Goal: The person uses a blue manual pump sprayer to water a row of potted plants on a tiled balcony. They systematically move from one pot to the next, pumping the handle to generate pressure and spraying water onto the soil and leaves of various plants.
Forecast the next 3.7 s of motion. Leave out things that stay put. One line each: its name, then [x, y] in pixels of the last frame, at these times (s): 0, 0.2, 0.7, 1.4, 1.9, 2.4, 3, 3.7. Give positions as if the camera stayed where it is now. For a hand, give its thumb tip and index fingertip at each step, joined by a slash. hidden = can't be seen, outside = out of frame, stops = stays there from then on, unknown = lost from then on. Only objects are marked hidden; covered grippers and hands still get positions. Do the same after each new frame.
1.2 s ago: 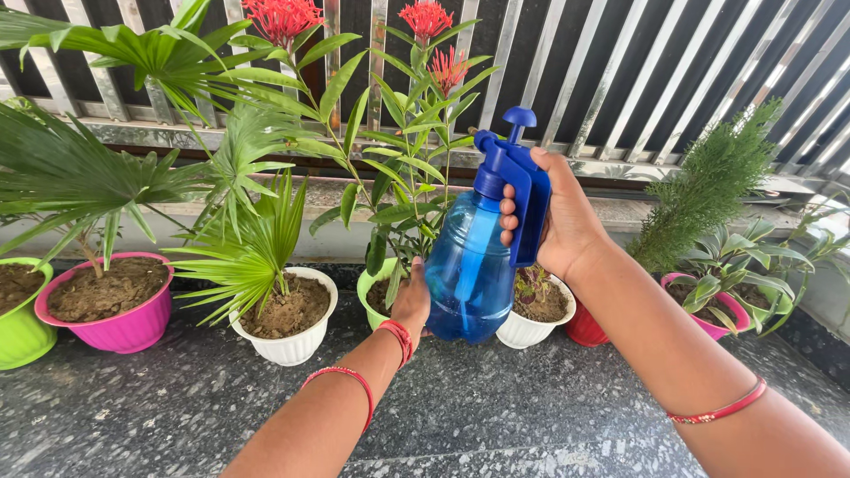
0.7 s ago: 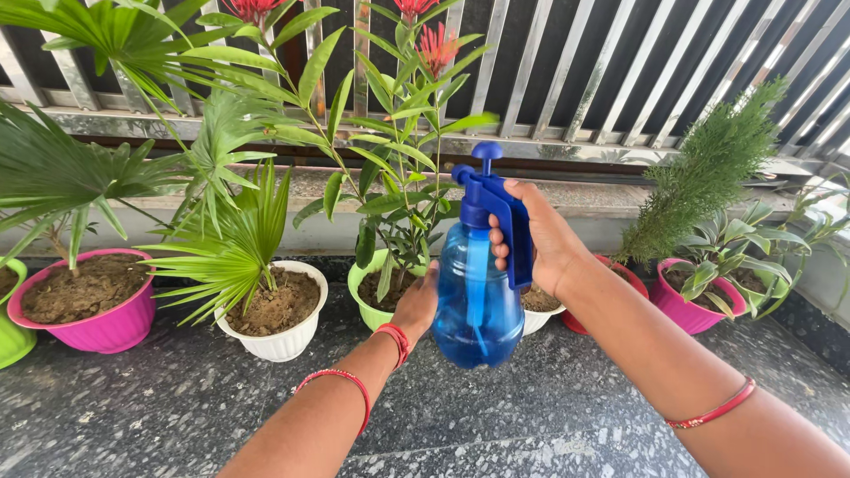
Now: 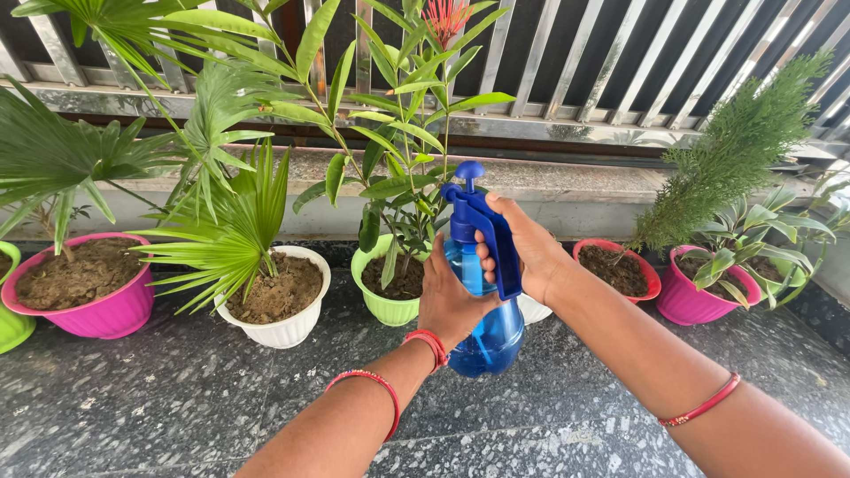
blue pump sprayer bottle: [478, 283] [478, 284] [473, 285] [471, 308] [472, 312] [479, 337] [456, 304] [392, 257]
left hand: [503, 298]/[436, 233] [506, 296]/[436, 234] [498, 302]/[435, 235] [493, 329]/[452, 265] [495, 330]/[452, 271] [507, 350]/[449, 285] [478, 322]/[431, 270] [412, 284]/[357, 218]
right hand: [491, 197]/[482, 237] [482, 215]/[476, 243] [477, 221]/[468, 255] [485, 239]/[476, 269] [482, 242]/[474, 273] [477, 259]/[474, 290] [454, 240]/[451, 270] [396, 202]/[388, 232]

